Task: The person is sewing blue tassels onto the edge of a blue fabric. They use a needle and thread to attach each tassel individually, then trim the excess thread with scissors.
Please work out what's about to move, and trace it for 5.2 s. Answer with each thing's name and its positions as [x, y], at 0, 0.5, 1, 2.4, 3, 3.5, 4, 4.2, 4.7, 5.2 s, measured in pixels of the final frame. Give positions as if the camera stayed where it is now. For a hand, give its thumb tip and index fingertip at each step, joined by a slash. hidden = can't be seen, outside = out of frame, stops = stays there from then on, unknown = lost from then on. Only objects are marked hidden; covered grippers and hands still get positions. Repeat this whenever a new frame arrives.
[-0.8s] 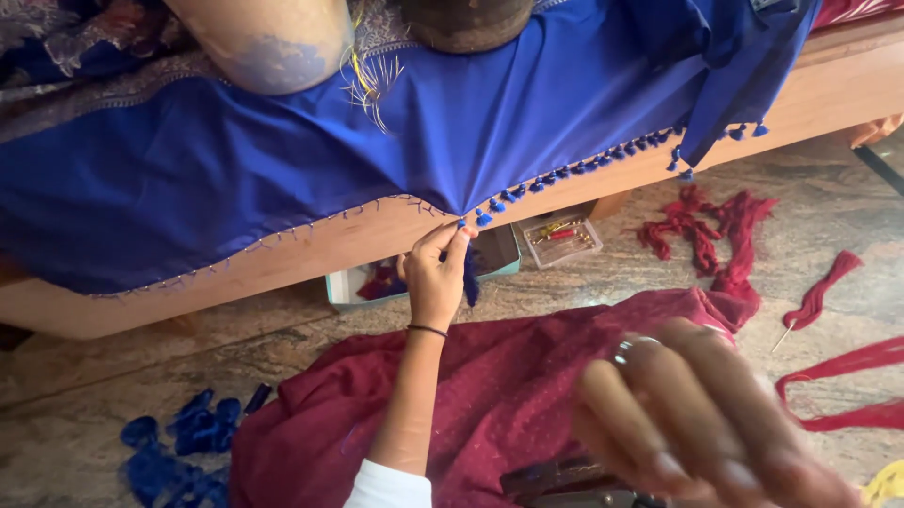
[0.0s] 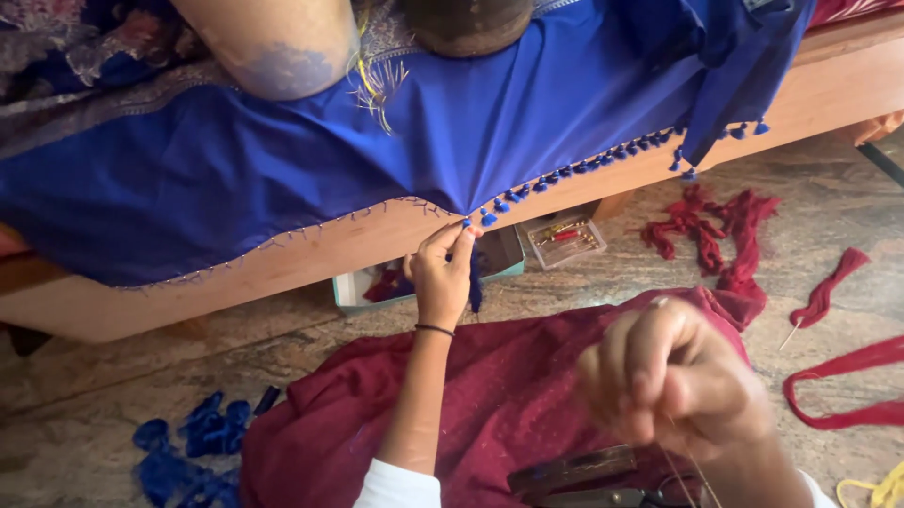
blue tassel thread bundle: [475, 279] [482, 275] [484, 279] [470, 257] [476, 269] [464, 255] [477, 280] [456, 256] [478, 284] [477, 268]
thin gold thread: [681, 473] hidden hidden [462, 224] [479, 231] [473, 228] [472, 232] [451, 225] [473, 234] hidden

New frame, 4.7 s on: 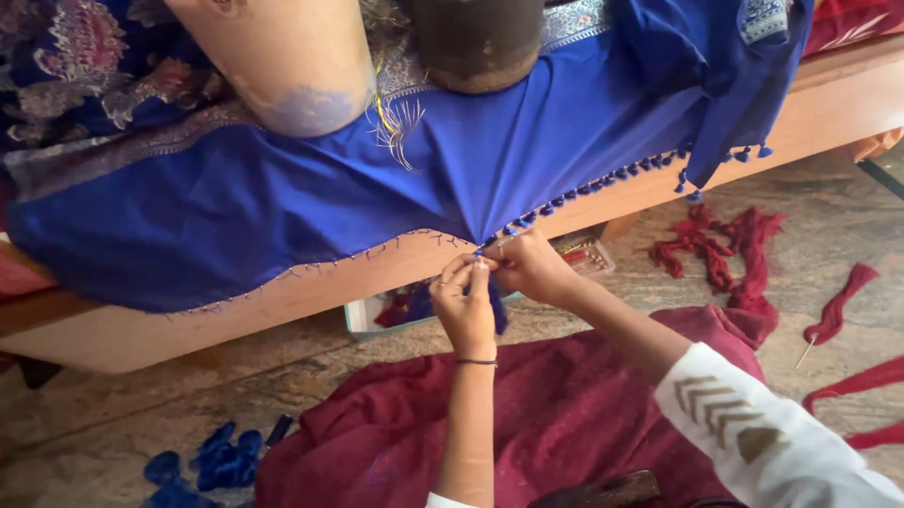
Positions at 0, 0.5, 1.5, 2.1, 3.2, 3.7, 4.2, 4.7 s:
blue tassel thread bundle: [496, 303] [495, 287] [483, 284] [496, 299] [500, 289] [501, 290] [498, 287] [495, 287]
left hand: [485, 264]/[492, 265] [485, 259]/[482, 261] [492, 264]/[487, 248] [479, 251]/[482, 247] [478, 251]/[482, 251] [489, 252]/[485, 249] [483, 247]/[483, 247] [474, 248]/[470, 250]
right hand: [498, 265]/[486, 258] [501, 271]/[487, 258] [495, 244]/[491, 248] [492, 254]/[490, 253] [501, 253]/[501, 252] [505, 247]/[507, 243] [502, 258]/[500, 245] [512, 250]/[513, 250]

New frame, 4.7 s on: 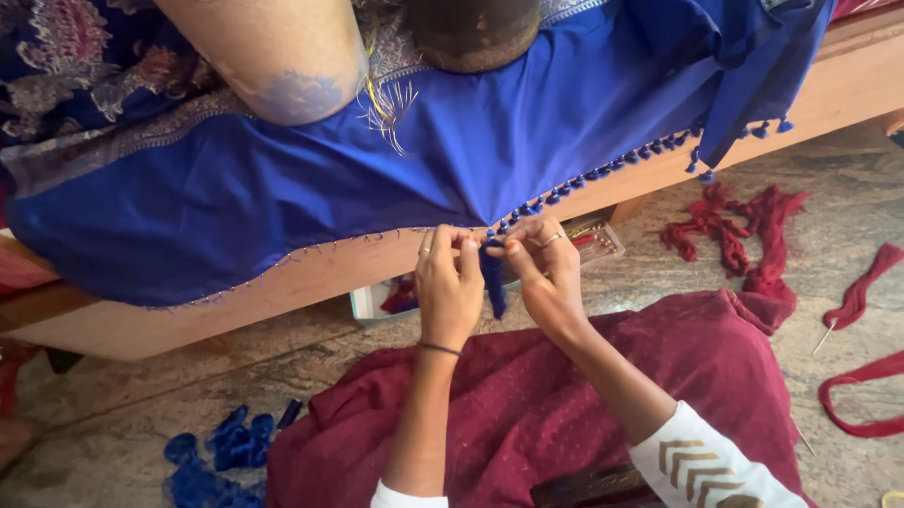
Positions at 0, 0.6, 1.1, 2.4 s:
thin gold thread: [489, 241] [495, 231] [479, 228] [480, 219]
left hand: [472, 239]/[468, 241] [487, 232]/[484, 229] [473, 229]/[466, 227] [460, 203]/[485, 227]
right hand: [510, 241]/[511, 242] [505, 231]/[499, 220] [492, 224]/[483, 219] [513, 204]/[511, 202]

